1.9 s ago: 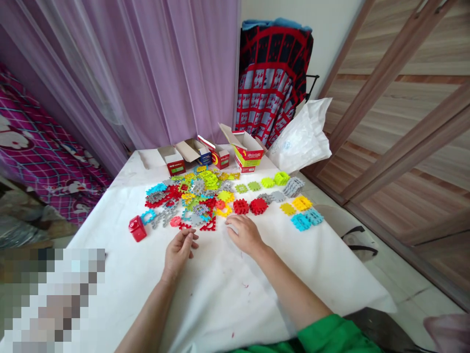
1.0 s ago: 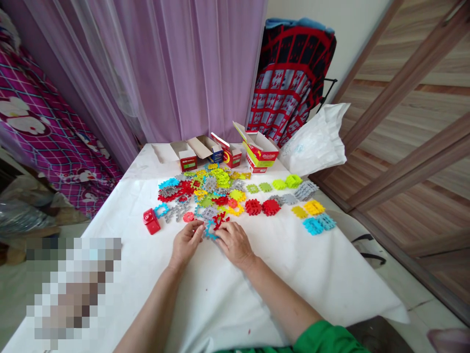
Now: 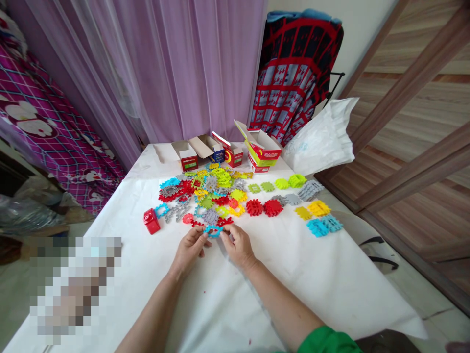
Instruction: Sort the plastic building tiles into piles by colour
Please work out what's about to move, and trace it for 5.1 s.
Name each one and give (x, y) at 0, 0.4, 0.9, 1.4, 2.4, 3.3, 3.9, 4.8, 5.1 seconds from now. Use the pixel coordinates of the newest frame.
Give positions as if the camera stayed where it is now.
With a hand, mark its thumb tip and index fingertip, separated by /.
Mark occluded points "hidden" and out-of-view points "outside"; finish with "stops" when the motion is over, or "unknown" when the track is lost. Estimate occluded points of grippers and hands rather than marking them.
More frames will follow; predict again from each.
blue square frame tile: (213, 232) (216, 233) (218, 233) (220, 233) (246, 229) (319, 223) stops
left hand: (210, 233)/(207, 231) (215, 235)/(212, 228) (216, 237)/(213, 228) (218, 236)/(211, 237) (216, 236)/(214, 238) (217, 237)/(214, 237) (217, 237)/(213, 237) (208, 230)/(206, 232) (192, 220)/(189, 223)
right hand: (223, 232)/(220, 232) (225, 230)/(221, 225) (221, 243)/(217, 223) (233, 235)/(223, 225) (247, 238)/(247, 224) (316, 226)/(326, 224) (316, 227)/(325, 223) (244, 228)/(240, 227) (211, 227)/(212, 216)

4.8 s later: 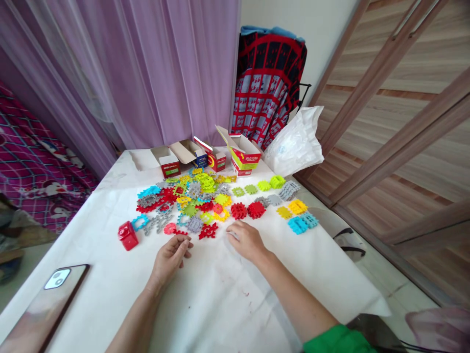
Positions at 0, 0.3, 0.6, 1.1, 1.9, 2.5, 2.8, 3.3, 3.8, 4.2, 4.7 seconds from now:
grey square tile: (195, 225) (195, 227) (188, 240) (193, 227) (190, 231) (192, 229) (189, 235) (188, 239) (209, 231) (282, 198) (276, 198)
left hand: (191, 240)/(189, 242) (173, 231)/(171, 234) (171, 233)/(172, 230) (183, 244)/(185, 233) (178, 242)/(179, 230) (179, 242)/(179, 230) (181, 239)/(183, 234) (180, 240)/(182, 242) (176, 237)/(180, 233) stops
right hand: (229, 233)/(225, 233) (195, 236)/(195, 224) (189, 246)/(185, 238) (194, 231)/(194, 222) (193, 238)/(192, 227) (197, 235)/(200, 219) (194, 243)/(194, 224) (188, 251)/(190, 226) (206, 242)/(210, 220) (276, 206)/(281, 193) (274, 204)/(278, 193)

